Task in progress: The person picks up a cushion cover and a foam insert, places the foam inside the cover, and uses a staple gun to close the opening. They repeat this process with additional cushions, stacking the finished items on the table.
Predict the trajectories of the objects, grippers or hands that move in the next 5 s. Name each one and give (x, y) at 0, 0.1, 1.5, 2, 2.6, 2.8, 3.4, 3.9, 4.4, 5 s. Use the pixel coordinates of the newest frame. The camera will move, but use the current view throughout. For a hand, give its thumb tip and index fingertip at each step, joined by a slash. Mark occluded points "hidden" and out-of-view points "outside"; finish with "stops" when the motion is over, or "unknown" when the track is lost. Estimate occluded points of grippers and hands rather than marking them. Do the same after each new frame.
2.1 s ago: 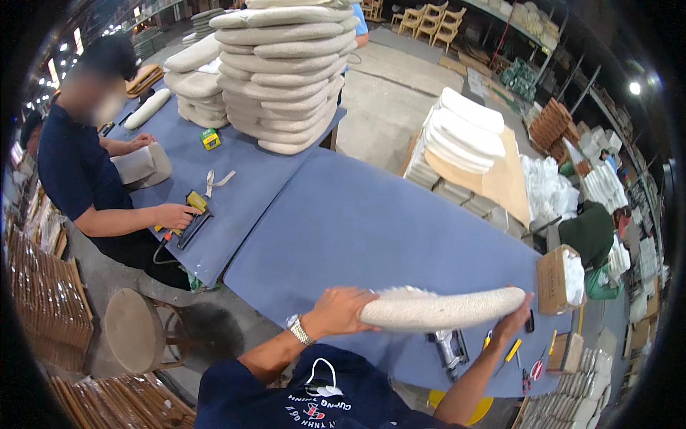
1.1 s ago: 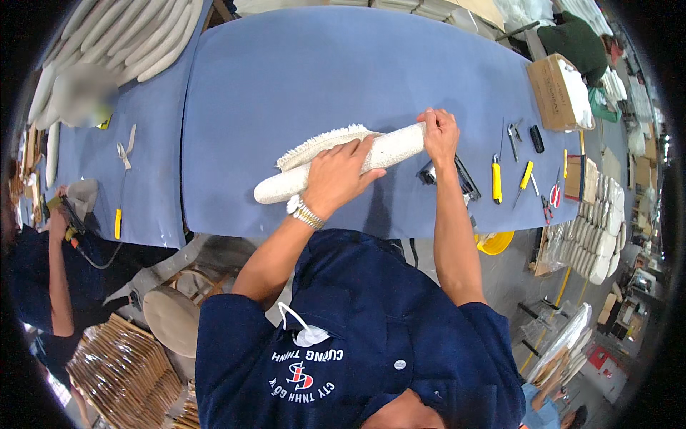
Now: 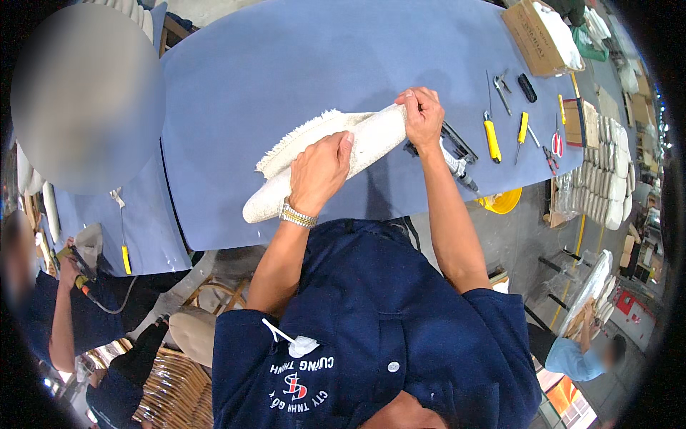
cream fabric-covered cushion: (327, 159) (327, 159) (416, 79) (423, 73) (415, 47) (407, 40) (318, 72) (280, 135) (318, 186) (299, 168)
left hand: (351, 139)/(343, 141) (354, 139)/(347, 138) outside outside (399, 61)/(402, 53) (392, 58)/(390, 34) (265, 32)/(256, 1) (218, 188)/(195, 139) (183, 198)/(203, 172) (157, 164)/(188, 182)
right hand: (407, 93)/(402, 101) (407, 93)/(402, 102) (460, 24)/outside outside outside outside (353, 34)/(353, 15) (371, 114)/(371, 105) (451, 129)/(436, 138) (413, 167)/(405, 138)

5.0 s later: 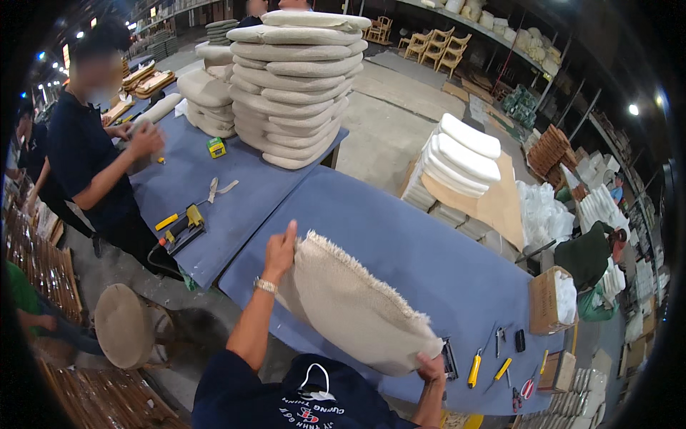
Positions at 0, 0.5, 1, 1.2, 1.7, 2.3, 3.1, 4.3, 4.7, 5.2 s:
cream fabric-covered cushion: (356, 309) (336, 312) (336, 316) (335, 318) (354, 322) (340, 323) (339, 319) (321, 309) (331, 316) (334, 315)
yellow and black screwdriver: (501, 371) (501, 371) (501, 371) (501, 371) (511, 371) (507, 388) (398, 350) (411, 371) (409, 348) (409, 340)
left hand: (295, 223)/(290, 252) (426, 350)/(418, 334) (372, 334)/(383, 321) (369, 332)/(381, 320) (371, 331)/(378, 323) (349, 360)/(376, 353) (373, 350)/(392, 341) (393, 342)/(400, 332) (371, 357)/(388, 340) (262, 303)/(264, 291)
right hand: (415, 356)/(419, 338) (317, 385)/(316, 365) (445, 398)/(449, 394) (478, 385)/(484, 384) (504, 377)/(511, 380) (497, 385)/(503, 382) (384, 348)/(399, 340) (423, 352)/(426, 351) (406, 338)/(410, 335) (410, 327)/(407, 330)

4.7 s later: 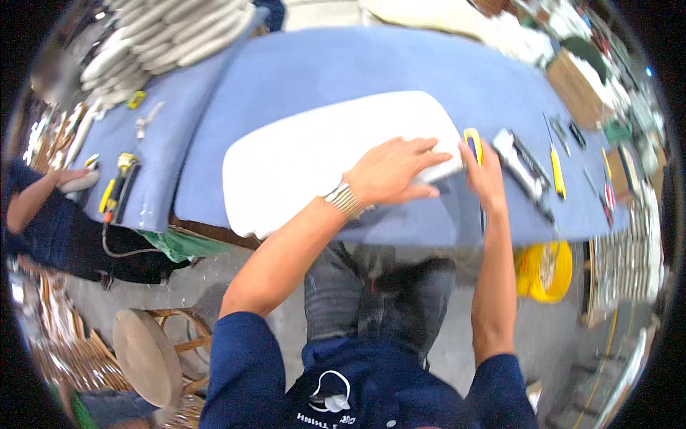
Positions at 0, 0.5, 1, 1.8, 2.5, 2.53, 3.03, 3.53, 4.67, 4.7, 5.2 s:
cream fabric-covered cushion: (338, 159) (341, 159) (334, 170) (334, 160) (346, 161) (349, 161) (353, 158) (356, 154) (361, 169) (360, 170) (368, 166)
yellow and black screwdriver: (475, 153) (467, 145) (499, 141) (276, 191) (261, 153) (261, 155) (240, 133) (220, 206) (243, 152) (244, 146) (244, 144)
left hand: (432, 191)/(441, 152) (230, 200)/(228, 183) (236, 206)/(216, 187) (263, 199)/(252, 183) (272, 198)/(263, 172) (271, 196)/(263, 170) (262, 186)/(255, 172) (254, 186)/(250, 165) (243, 197)/(239, 177) (241, 198)/(237, 180) (240, 196)/(234, 185)
right hand: (462, 144)/(463, 143) (456, 129)/(454, 141) (477, 143)/(484, 136) (290, 190)/(271, 175) (256, 171)/(268, 146) (257, 172)/(267, 146) (219, 151)/(238, 135) (201, 140)/(212, 140) (204, 140)/(225, 148) (200, 144)/(224, 149) (207, 142)/(225, 153)

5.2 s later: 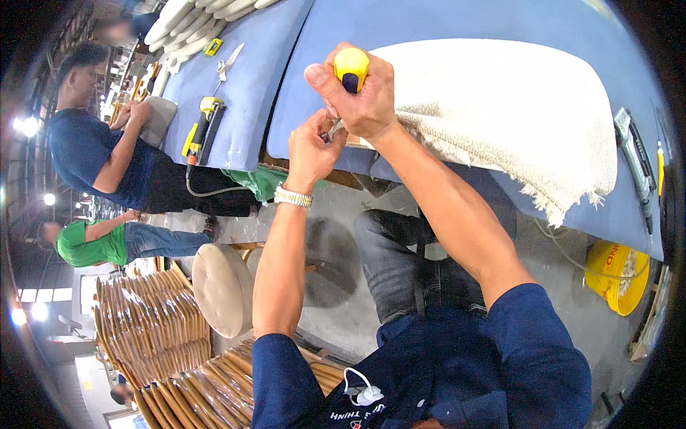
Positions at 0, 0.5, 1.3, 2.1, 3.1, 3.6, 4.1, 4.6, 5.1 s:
cream fabric-covered cushion: (488, 113) (474, 106) (461, 119) (454, 128) (461, 112) (463, 121) (470, 125) (471, 121) (463, 130)
yellow and black screwdriver: (350, 73) (593, 43) (656, 171) (656, 171) (656, 171) (656, 171) (656, 171) (656, 171) hidden
left hand: (343, 130)/(337, 119) (356, 133)/(354, 108) (334, 73)/(323, 59) (419, 59)/(392, 30) (416, 105)/(386, 70) (504, 149)/(469, 91) (483, 71)/(462, 33) (374, 89)/(349, 72) (347, 105)/(346, 113)
right hand: (304, 71)/(326, 83) (545, 14)/(542, 15) (553, 68)/(551, 41) (513, 72)/(515, 47) (552, 59)/(547, 53) (552, 51)/(531, 55) (546, 56)/(527, 60) (567, 56)/(543, 59) (569, 92)/(553, 92)

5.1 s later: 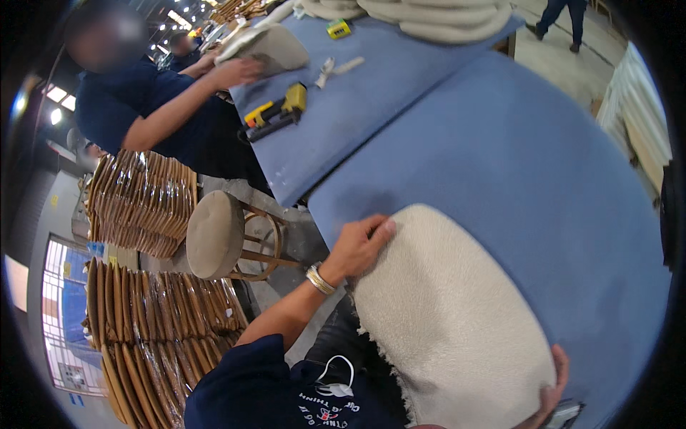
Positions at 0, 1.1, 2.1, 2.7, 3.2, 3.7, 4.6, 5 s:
cream fabric-covered cushion: (450, 327) (491, 310) (491, 282) (467, 291) (473, 324) (452, 315) (453, 388) outside
left hand: (392, 227)/(390, 223) (428, 228)/(426, 229) (440, 317)/(413, 271) (479, 327)/(455, 282) (375, 317)/(367, 311) (288, 294)/(323, 305) (558, 336)/(538, 327) unknown
right hand: (563, 353)/(557, 336) (557, 364)/(571, 360) (590, 256)/(574, 276) (593, 280)/(569, 285) (570, 327)/(569, 314) (579, 350)/(561, 343) outside outside

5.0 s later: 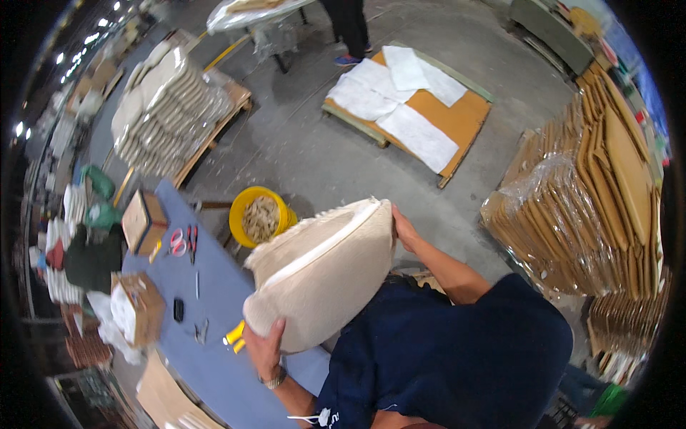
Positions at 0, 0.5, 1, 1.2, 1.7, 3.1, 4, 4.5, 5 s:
cream fabric-covered cushion: (322, 273) (362, 158) (398, 85) (406, 91) (406, 91) hidden hidden hidden hidden
silver pneumatic staple gun: (269, 362) (269, 362) (269, 362) (269, 362) (269, 362) (272, 375) (261, 372) (257, 384) (274, 420)
left hand: (286, 321)/(267, 308) (368, 126)/(358, 118) (388, 101)/(397, 93) (384, 156)/(385, 154) (396, 138)/(396, 140) unknown
right hand: (391, 205)/(383, 213) (456, 284)/(451, 285) (416, 213)/(412, 216) (409, 224)/(405, 227) (324, 226)/(319, 227) (276, 350)/(274, 349) (284, 341)/(269, 345) (263, 353)/(252, 352) outside

